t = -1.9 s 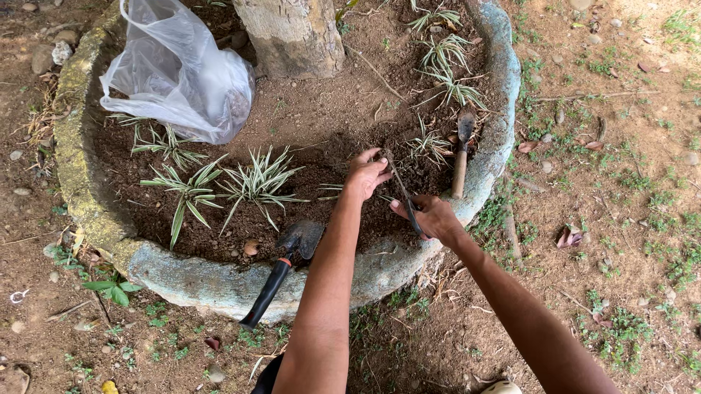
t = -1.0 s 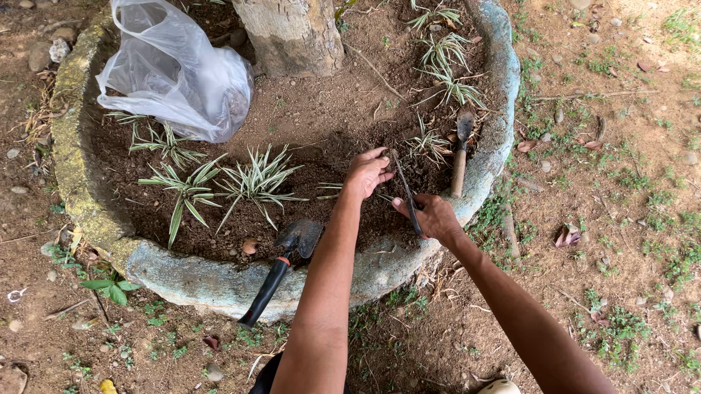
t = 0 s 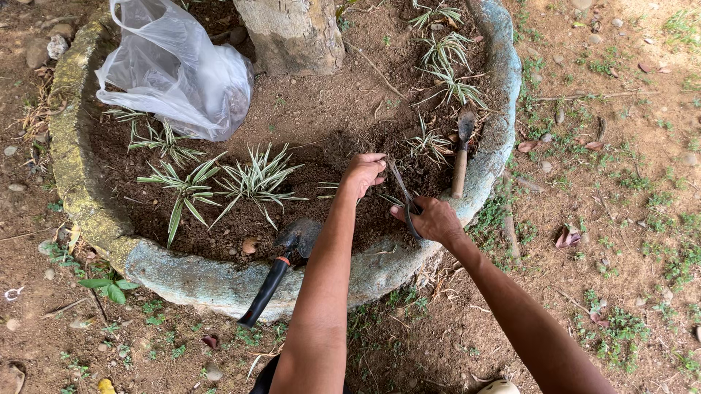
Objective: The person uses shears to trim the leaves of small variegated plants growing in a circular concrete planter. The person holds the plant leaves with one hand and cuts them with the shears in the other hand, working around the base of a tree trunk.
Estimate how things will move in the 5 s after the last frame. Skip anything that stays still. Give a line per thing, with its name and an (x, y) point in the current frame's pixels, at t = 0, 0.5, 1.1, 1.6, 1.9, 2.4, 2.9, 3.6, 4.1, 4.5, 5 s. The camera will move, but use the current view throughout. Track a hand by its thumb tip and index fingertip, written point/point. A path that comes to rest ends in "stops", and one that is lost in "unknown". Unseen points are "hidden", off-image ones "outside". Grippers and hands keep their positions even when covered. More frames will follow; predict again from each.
black-handled metal scissors: (406, 198) (415, 194) (410, 196) (416, 198) (422, 197) (427, 190) (409, 187) (411, 192) (419, 193) (408, 193) (411, 194)
left hand: (384, 165)/(387, 155) (376, 162)/(379, 155) (381, 159)/(384, 158) (381, 158)/(386, 159) (378, 151)/(382, 151) (390, 166)/(387, 152) (385, 163)/(381, 148) (383, 160)/(377, 150) (379, 164)/(375, 152) (388, 167)/(381, 155) (384, 168)/(379, 155)
right hand: (395, 212)/(414, 220) (403, 208)/(417, 213) (401, 210)/(414, 211) (406, 206)/(415, 215) (421, 192)/(410, 210) (431, 196)/(409, 204) (402, 206)/(419, 186) (403, 205)/(416, 208) (404, 205)/(417, 201) (399, 208)/(412, 207) (402, 202)/(404, 207)

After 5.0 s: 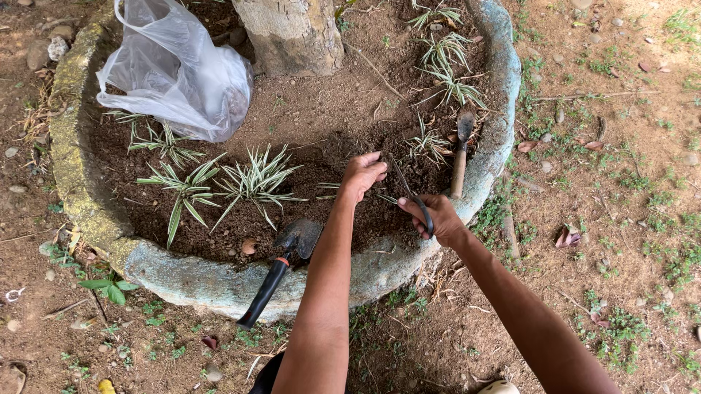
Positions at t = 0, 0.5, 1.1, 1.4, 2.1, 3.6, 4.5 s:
left hand: (384, 168)/(379, 155) (381, 164)/(376, 148) (386, 163)/(382, 148) (383, 163)/(375, 144) (384, 162)/(378, 147) (382, 157)/(377, 146) (384, 152)/(380, 143)
right hand: (401, 202)/(404, 208) (399, 203)/(407, 209) (400, 201)/(402, 205) (400, 208)/(413, 209) (395, 201)/(397, 208) (396, 201)/(402, 204) (410, 187)/(401, 197)

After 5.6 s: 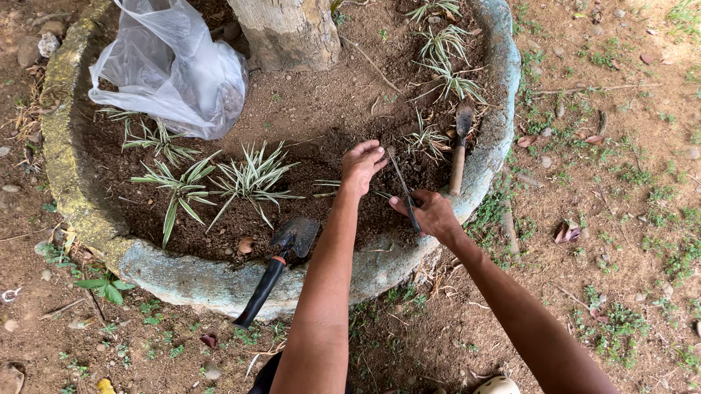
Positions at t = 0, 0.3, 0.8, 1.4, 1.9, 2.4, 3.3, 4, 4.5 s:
right hand: (400, 197)/(404, 201) (402, 201)/(399, 203) (400, 191)/(406, 198) (394, 200)/(403, 204) (403, 192)/(408, 194) (413, 186)/(404, 191) (402, 199)/(408, 200) (403, 198)/(405, 201) (396, 198)/(404, 204)

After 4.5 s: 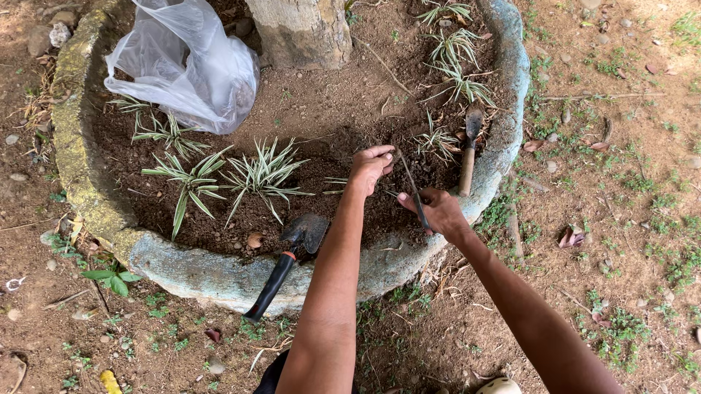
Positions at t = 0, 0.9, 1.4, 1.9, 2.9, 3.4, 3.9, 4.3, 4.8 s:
black-handled metal scissors: (415, 190) (419, 190) (411, 187) (382, 184) (363, 224) (376, 223) stops
wooden-handled narrow trowel: (470, 150) (470, 150) (470, 150) (470, 150) (470, 150) (469, 151) (473, 153) (469, 136) (463, 133)
small plant with soil-covered roots: (391, 158) (381, 155) (375, 154) (366, 157) (374, 159) (403, 171) (415, 177) (393, 162) hidden
left hand: (390, 158)/(392, 149) (382, 154)/(382, 145) (381, 149)/(378, 139) (367, 152)/(363, 145) (378, 154)/(376, 148) (406, 174)/(406, 169) (409, 187)/(420, 177) (387, 164)/(398, 159) (391, 174)/(394, 170)
right hand: (403, 198)/(410, 205) (406, 202)/(417, 202) (411, 207)/(414, 192) (382, 209)/(380, 198) (385, 223)/(382, 232) (445, 180)/(454, 165) (464, 169)/(475, 163) (482, 161)/(478, 158) (467, 166)/(465, 164)

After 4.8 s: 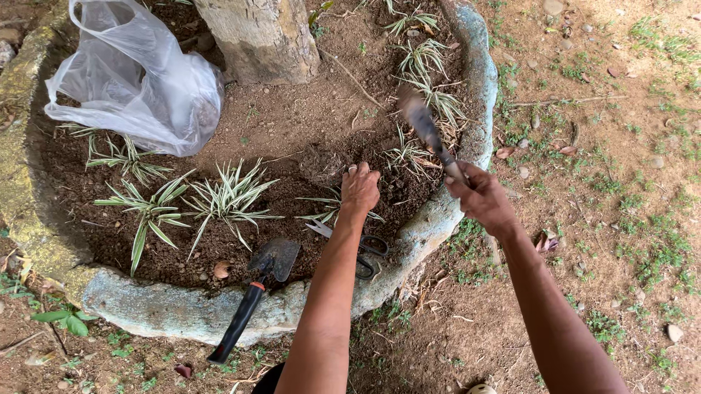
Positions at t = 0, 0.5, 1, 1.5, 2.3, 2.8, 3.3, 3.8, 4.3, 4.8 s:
wooden-handled narrow trowel: (442, 155) (450, 185) (440, 195) (441, 190) (434, 191) (458, 200) (448, 202) (456, 224) (444, 225) (438, 223)
left hand: (370, 189)/(373, 184) (374, 197)/(384, 182) (378, 196)/(384, 183) (381, 196)/(387, 183) (383, 180)/(381, 180) (359, 182)/(370, 154) (364, 190)/(378, 167) (362, 190)/(372, 170) (364, 186)/(364, 186) (360, 190)/(361, 191)
right hand: (447, 183)/(445, 181) (466, 210)/(465, 190) (457, 207)/(447, 197) (458, 203)/(447, 190) (448, 201)/(429, 189) (477, 214)/(472, 207) (460, 211)/(456, 215) (471, 241)/(464, 231) (453, 230)/(440, 223) (444, 227)/(433, 219)

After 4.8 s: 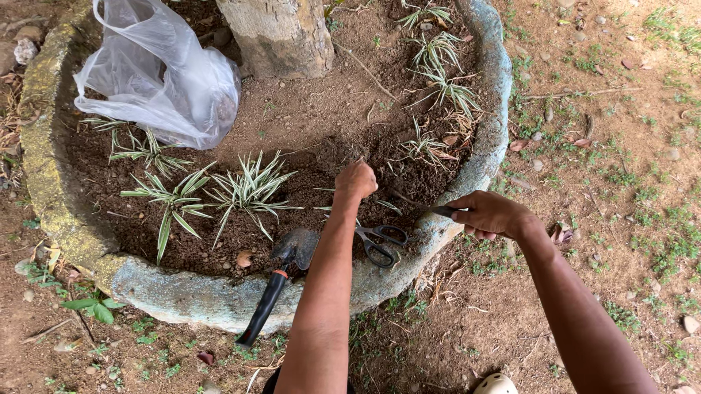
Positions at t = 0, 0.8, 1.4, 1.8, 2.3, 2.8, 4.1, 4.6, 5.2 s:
wooden-handled narrow trowel: (449, 212) (422, 217) (428, 216) (467, 207) (480, 200) (462, 198) (457, 195) (452, 193) (466, 204)
small plant with soil-covered roots: hidden hidden (376, 170) (391, 168) (388, 169) (391, 167) (394, 168) (391, 165) hidden
left hand: (370, 185)/(371, 186) (365, 181)/(365, 180) (374, 173)/(375, 175) (378, 177)/(387, 155) (376, 177)/(387, 158) (377, 178)/(388, 161) (383, 166)/(392, 162) (378, 161)/(380, 158) (387, 201)/(378, 197)
right hand: (453, 218)/(442, 211) (415, 220)/(410, 225) (437, 224)/(427, 214) (478, 212)/(459, 203) (494, 204)/(475, 197) (475, 208)/(450, 192) (474, 204)/(448, 186) (472, 201)/(443, 185) (479, 212)/(454, 193)

